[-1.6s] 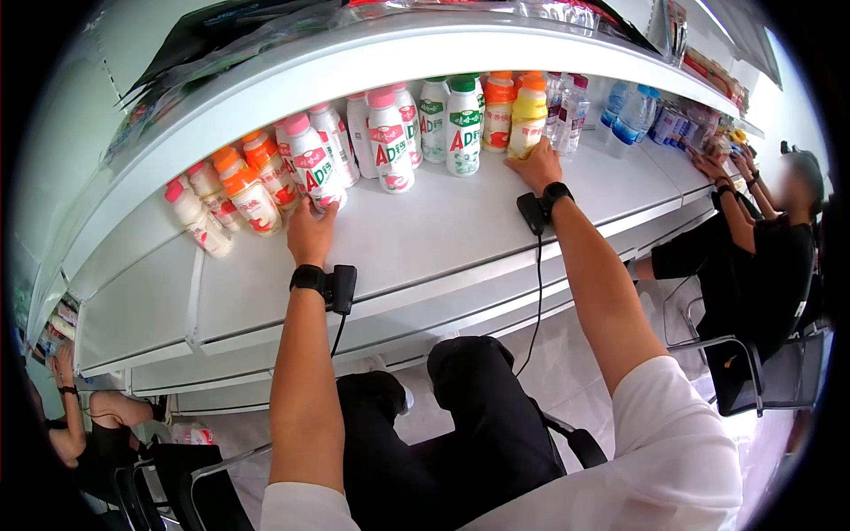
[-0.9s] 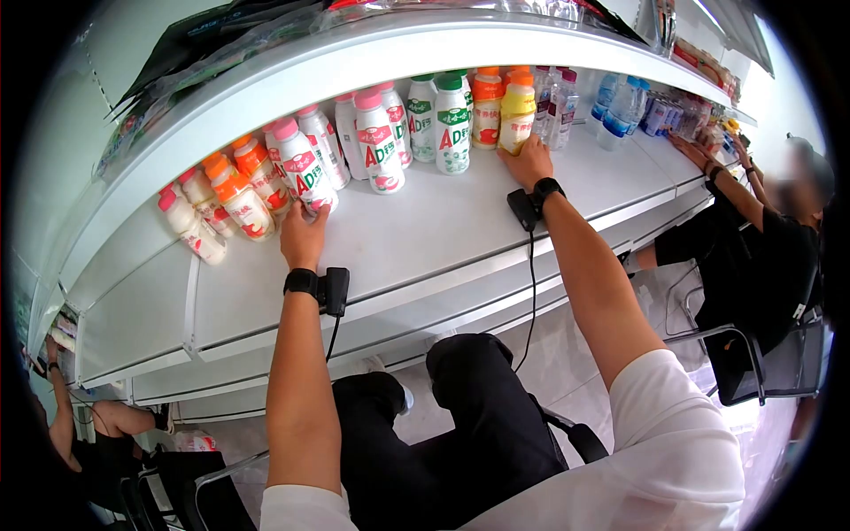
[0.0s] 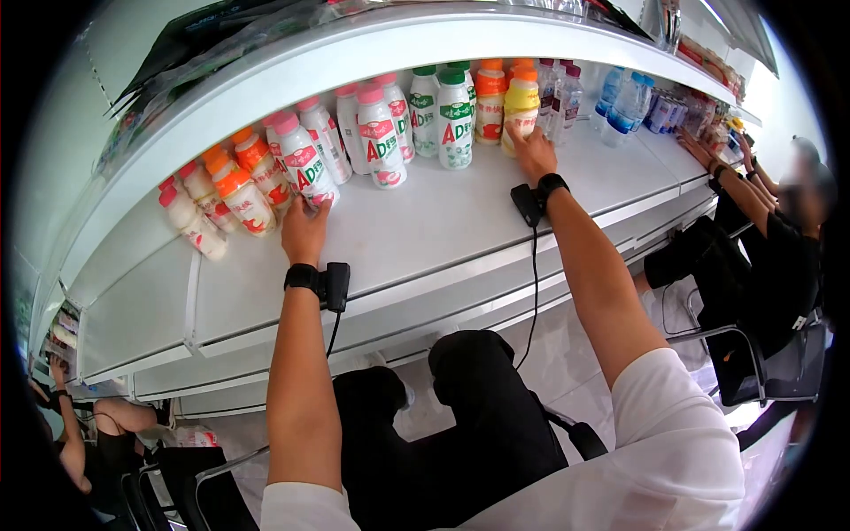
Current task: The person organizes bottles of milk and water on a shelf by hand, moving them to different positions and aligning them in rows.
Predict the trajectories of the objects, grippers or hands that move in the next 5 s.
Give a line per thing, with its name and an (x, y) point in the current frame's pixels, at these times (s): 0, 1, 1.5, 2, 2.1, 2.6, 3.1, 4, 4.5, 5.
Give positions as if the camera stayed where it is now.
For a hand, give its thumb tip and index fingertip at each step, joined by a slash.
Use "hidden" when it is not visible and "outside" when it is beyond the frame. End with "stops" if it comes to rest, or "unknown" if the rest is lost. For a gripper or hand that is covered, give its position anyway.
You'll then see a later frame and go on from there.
right hand: (506, 126)/(530, 135) (502, 148)/(529, 134) (505, 146)/(528, 134) (502, 148)/(529, 131) (503, 146)/(530, 129) (502, 138)/(529, 126) (546, 135)/(571, 129) (556, 138)/(577, 133) stops

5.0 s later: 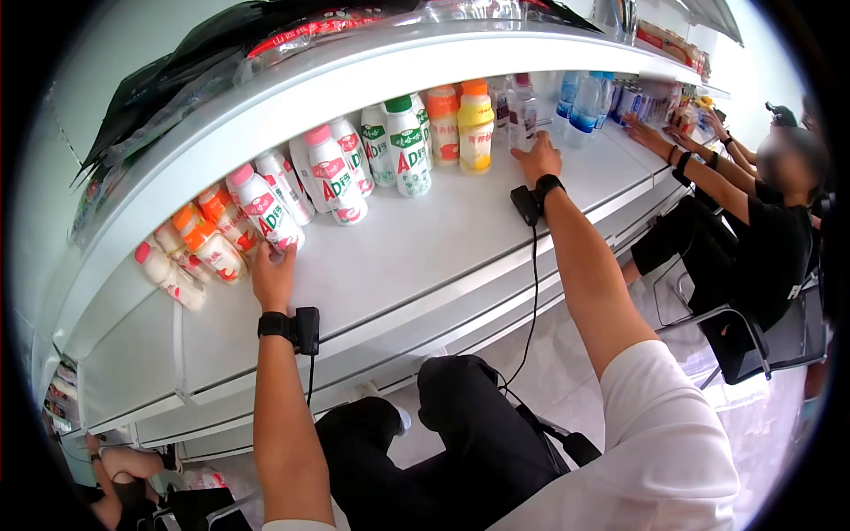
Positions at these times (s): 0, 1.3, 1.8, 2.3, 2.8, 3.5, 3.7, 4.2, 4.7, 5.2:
right hand: (513, 152)/(538, 138) (514, 149)/(536, 137) (512, 149)/(533, 138) (511, 148)/(534, 132) (511, 148)/(532, 139) (513, 147)/(535, 135) (512, 147)/(534, 137) (514, 146)/(543, 141) (498, 173)/(518, 170) (358, 234)/(384, 215)

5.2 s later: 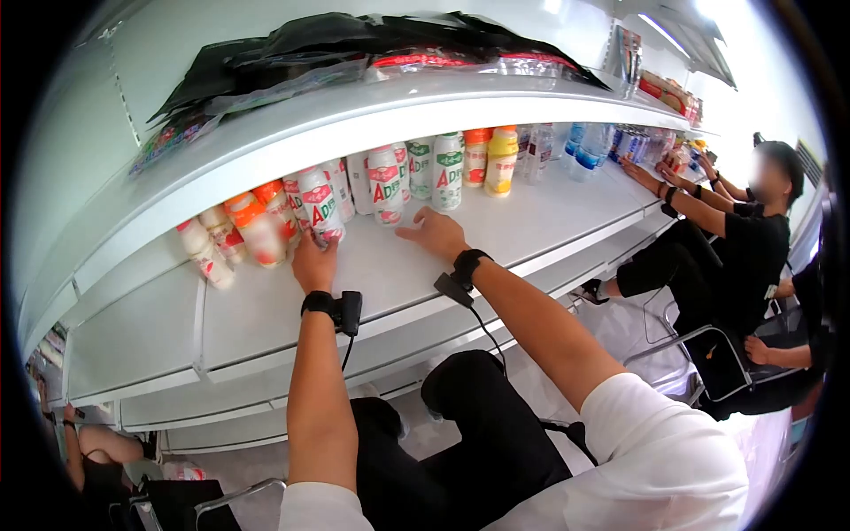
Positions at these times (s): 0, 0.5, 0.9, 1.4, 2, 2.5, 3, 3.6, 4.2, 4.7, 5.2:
left hand: (332, 237)/(313, 228) (334, 237)/(314, 229) (333, 243)/(314, 230) (331, 233)/(316, 236) (316, 223)/(307, 225) (311, 222)/(309, 226) (308, 226)/(307, 232) (315, 233)/(310, 235) stops
right hand: (401, 233)/(422, 222) (394, 224)/(411, 208) (393, 225)/(410, 211) (386, 217)/(408, 210) (398, 198)/(406, 205) (400, 196)/(406, 210) (415, 199)/(417, 198) (463, 199)/(456, 175) (466, 200)/(458, 170) (465, 200)/(454, 186) (466, 203)/(452, 182)

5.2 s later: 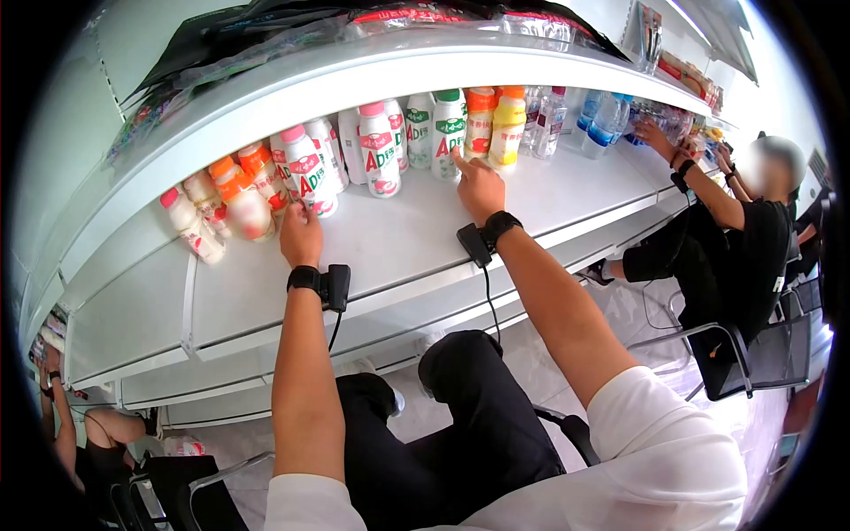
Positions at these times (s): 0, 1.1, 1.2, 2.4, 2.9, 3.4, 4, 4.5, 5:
left hand: (310, 208)/(304, 208) (309, 210)/(303, 208) (309, 210)/(303, 207) (307, 208)/(302, 207) (307, 211)/(301, 207) (311, 209)/(304, 209) (248, 229)/(215, 228) (263, 228)/(249, 226) (212, 251)/(188, 250)
right hand: (467, 175)/(453, 152) (469, 173)/(452, 139) (469, 174)/(453, 138) (463, 173)/(457, 153) (461, 174)/(457, 162) (442, 179)/(466, 172) stops

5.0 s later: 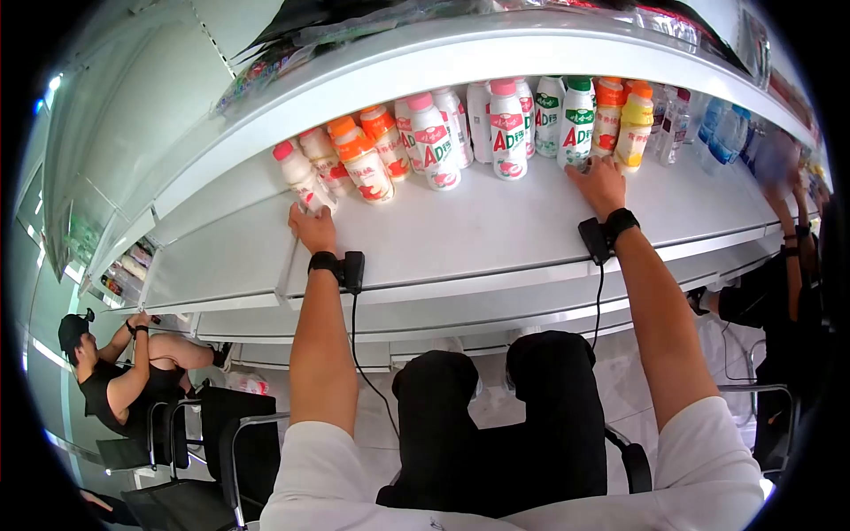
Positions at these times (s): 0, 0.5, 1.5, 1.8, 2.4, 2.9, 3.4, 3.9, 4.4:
left hand: (322, 207)/(297, 203) (324, 205)/(307, 202) (324, 206)/(307, 201) (324, 207)/(305, 202) (323, 205)/(305, 203) (329, 206)/(307, 202) stops

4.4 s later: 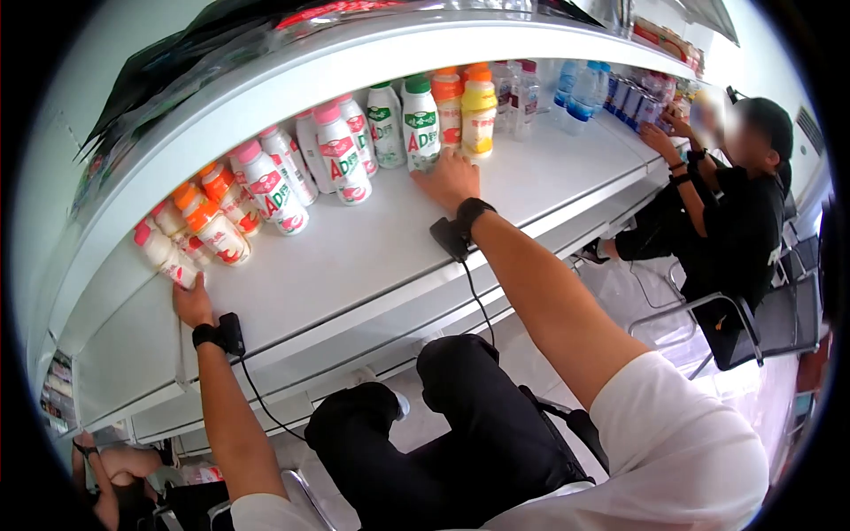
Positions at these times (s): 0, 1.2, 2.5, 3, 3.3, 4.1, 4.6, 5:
right hand: (416, 174)/(444, 160) (405, 167)/(434, 123) (409, 165)/(428, 145) (407, 164)/(427, 143) (407, 165)/(428, 143) (407, 165)/(428, 144) (408, 170)/(433, 147) (409, 177)/(433, 148)

